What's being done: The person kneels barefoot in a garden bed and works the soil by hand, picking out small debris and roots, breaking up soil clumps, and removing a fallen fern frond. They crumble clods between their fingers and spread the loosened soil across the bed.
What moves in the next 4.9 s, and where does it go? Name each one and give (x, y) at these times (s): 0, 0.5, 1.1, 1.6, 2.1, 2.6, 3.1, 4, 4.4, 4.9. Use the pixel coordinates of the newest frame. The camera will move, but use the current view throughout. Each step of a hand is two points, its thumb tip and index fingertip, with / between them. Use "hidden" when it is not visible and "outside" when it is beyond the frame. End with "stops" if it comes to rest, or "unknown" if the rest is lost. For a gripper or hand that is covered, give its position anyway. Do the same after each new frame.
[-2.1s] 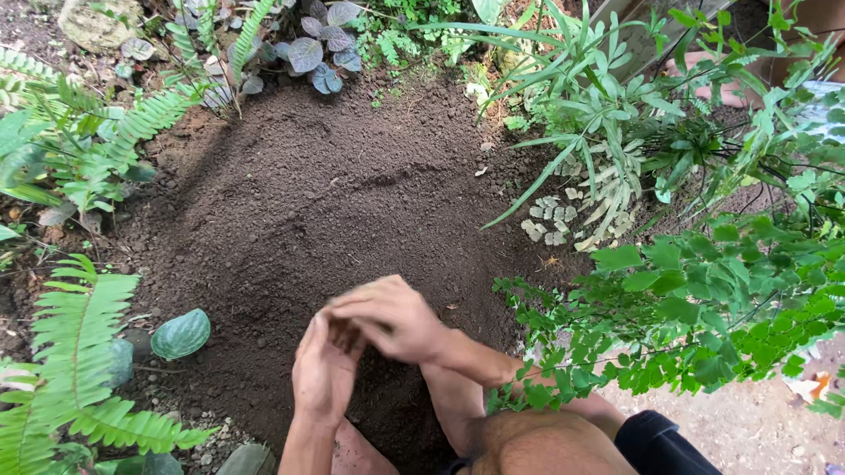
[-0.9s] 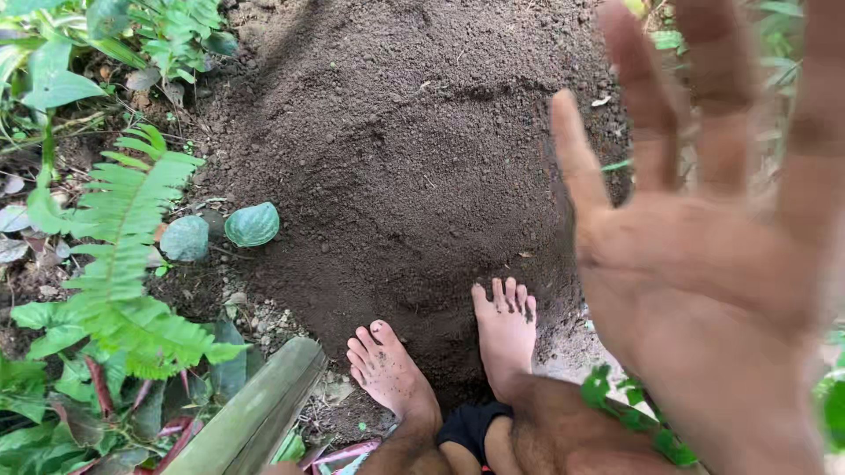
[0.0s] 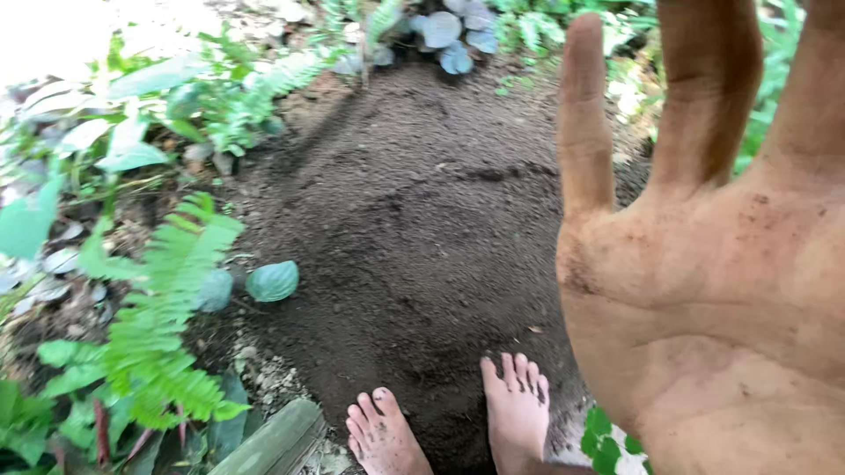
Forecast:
left hand: (387, 408)/(376, 389) (389, 413)/(380, 395) (356, 308)/(338, 286) (374, 311)/(373, 298) (411, 313)/(426, 297) (410, 313)/(427, 301) (390, 312)/(409, 324) (406, 316)/(417, 315) (409, 318)/(411, 304) (410, 314)/(415, 317)
right hand: (499, 390)/(491, 358) (487, 343)/(473, 312) (361, 201)/(344, 192) (438, 286)/(431, 271) (426, 315)/(415, 301) (420, 322)/(407, 303) (431, 313)/(422, 299) (433, 306)/(429, 295) (424, 310)/(419, 298) (421, 315)/(409, 299)

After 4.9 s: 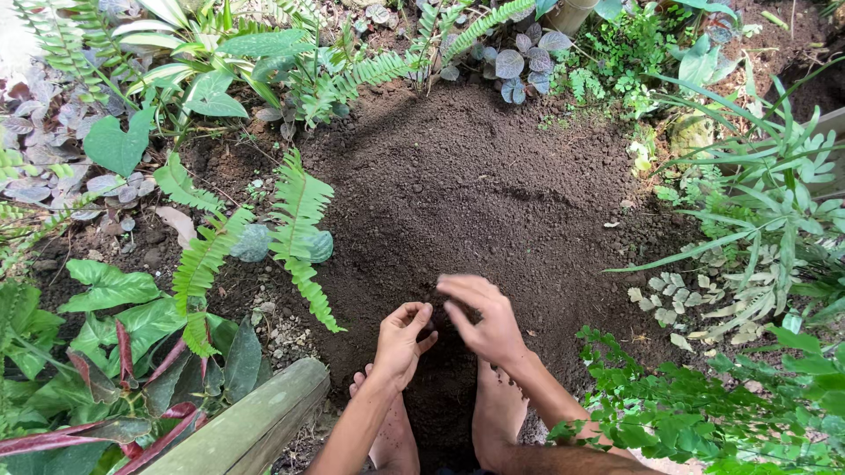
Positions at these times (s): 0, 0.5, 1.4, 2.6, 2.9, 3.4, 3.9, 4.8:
left hand: (426, 306)/(429, 310) (427, 313)/(432, 306) (419, 317)/(421, 310) (432, 320)/(452, 326) (424, 322)/(435, 329) (411, 323)/(424, 322) (428, 331)/(438, 330) (415, 315)/(435, 315)
right hand: (446, 307)/(440, 291) (446, 315)/(443, 306) (479, 284)/(479, 272) (440, 339)/(429, 309) (425, 344)/(418, 315) (558, 128)/(562, 104) (506, 118)/(506, 108) (507, 208)/(495, 203)

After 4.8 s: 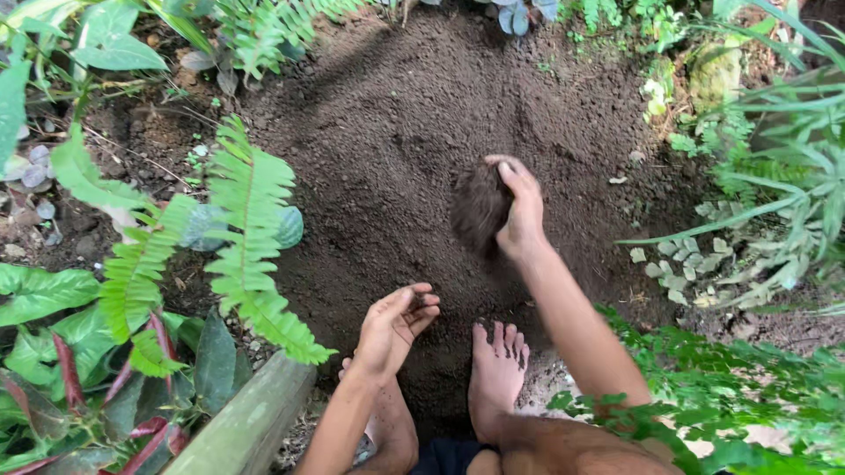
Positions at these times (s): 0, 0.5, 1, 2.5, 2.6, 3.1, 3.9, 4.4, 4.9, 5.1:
handful of dark soil: (481, 208) (459, 271) hidden hidden hidden hidden hidden hidden hidden hidden
small dark soil clod: (417, 302) (414, 292) (430, 298) (396, 319) (411, 322) (391, 317) hidden hidden hidden hidden
left hand: (403, 290)/(425, 288) (391, 286)/(422, 279) (410, 294)/(429, 280) (393, 298)/(405, 313) (404, 296)/(418, 304) (388, 286)/(397, 311) (381, 280)/(397, 309) (375, 281)/(393, 292) (395, 285)/(407, 276) (388, 280)/(403, 279)
right hand: (502, 164)/(487, 158) (463, 271)/(440, 235) (494, 223)/(494, 196) (495, 220)/(493, 204) (490, 222)/(489, 205) (475, 233)/(478, 210) (533, 206)/(522, 209) (531, 206)/(521, 200) (550, 203)/(524, 193) (547, 213)/(527, 200)

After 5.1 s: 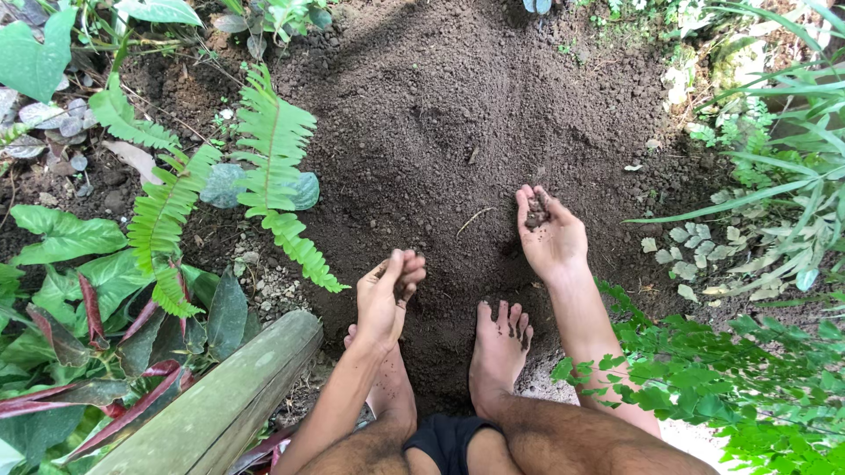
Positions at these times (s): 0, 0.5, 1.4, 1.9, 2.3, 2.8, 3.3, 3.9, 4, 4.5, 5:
thin pale root: (473, 219) (473, 219) (473, 219) (475, 227) (476, 231) (480, 234) hidden hidden hidden hidden (498, 229)
left hand: (397, 254)/(412, 255) (396, 256)/(411, 256) (420, 252)/(432, 247) (427, 247)/(427, 236) (432, 253)/(427, 248) (440, 250)/(426, 265) (422, 216)/(427, 201) (424, 258)/(424, 252) (424, 262)/(427, 256) (417, 258)/(424, 269) (436, 265)/(447, 272)
right hand: (559, 199)/(541, 186) (557, 191)/(539, 182) (514, 209)/(510, 194) (463, 220)/(461, 211) (497, 213)/(504, 209) (493, 218)/(493, 211) (457, 215)/(459, 199) (446, 247)/(447, 238) (441, 256)/(443, 249) (447, 253)/(452, 253) (440, 274)/(458, 265)

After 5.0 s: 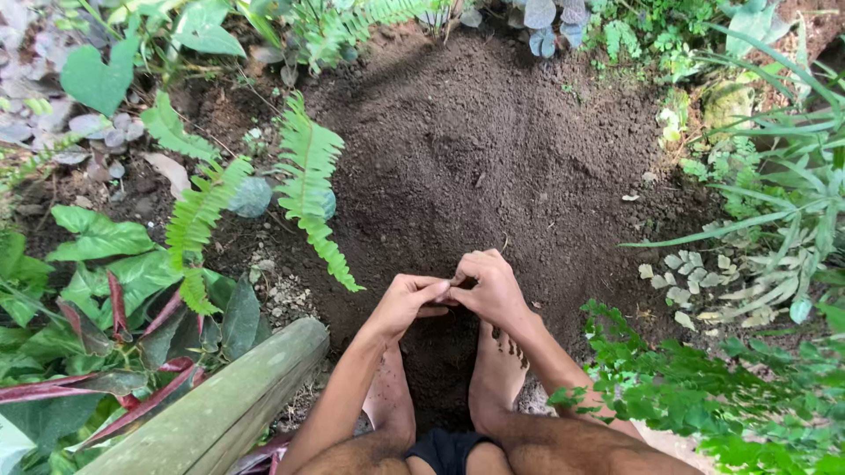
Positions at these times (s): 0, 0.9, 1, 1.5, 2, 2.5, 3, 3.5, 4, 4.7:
left hand: (442, 283)/(452, 290) (446, 277)/(453, 279) (446, 278)/(453, 280) (444, 282)/(442, 277) (417, 241)/(419, 230) (439, 272)/(441, 267) (437, 287)/(432, 273) (444, 292)/(441, 284) (422, 273)/(441, 262) (433, 284)/(459, 280)
right hand: (446, 292)/(464, 284) (454, 283)/(450, 270) (457, 281)/(456, 272) (517, 236)/(514, 249) (518, 238)/(524, 232) (513, 240)/(517, 219) (443, 306)/(435, 279) (453, 302)/(447, 290) (466, 282)/(479, 288) (445, 293)/(445, 288)

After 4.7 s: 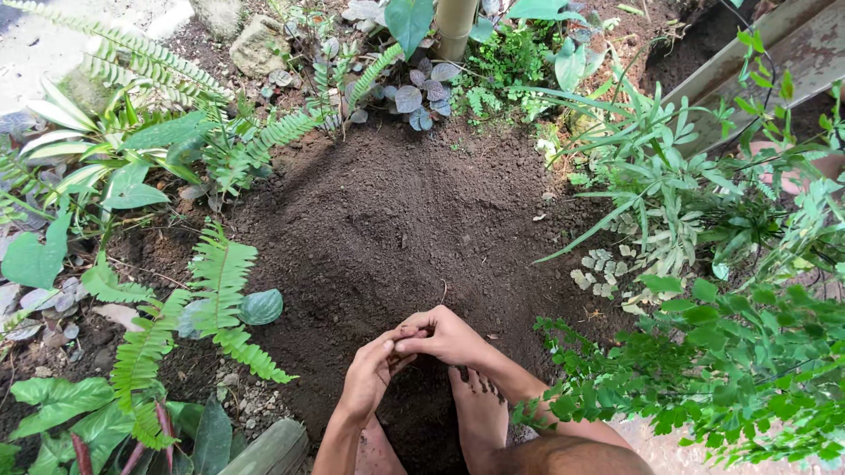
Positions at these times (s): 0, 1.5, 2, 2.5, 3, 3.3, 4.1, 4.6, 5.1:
thin pale root: (444, 290) (444, 290) (444, 290) (444, 290) (444, 310) (440, 311) hidden hidden hidden
double handful of loose soil: hidden hidden hidden hidden (400, 300) (384, 291) hidden hidden hidden
left hand: (387, 340)/(411, 330) (351, 322)/(377, 303) (380, 359)/(353, 299) (358, 332)/(332, 309) (351, 308)/(365, 289) (338, 307)/(355, 292) (428, 395)/(427, 378) (441, 398)/(449, 376) (439, 392)/(441, 378)
right hand: (400, 345)/(401, 341) (394, 332)/(377, 309) (446, 281)/(414, 281) (444, 256)/(440, 236) (452, 257)/(434, 252) (435, 253)/(425, 247) (459, 362)/(458, 345) (473, 328)/(473, 320) (498, 278)/(494, 263)

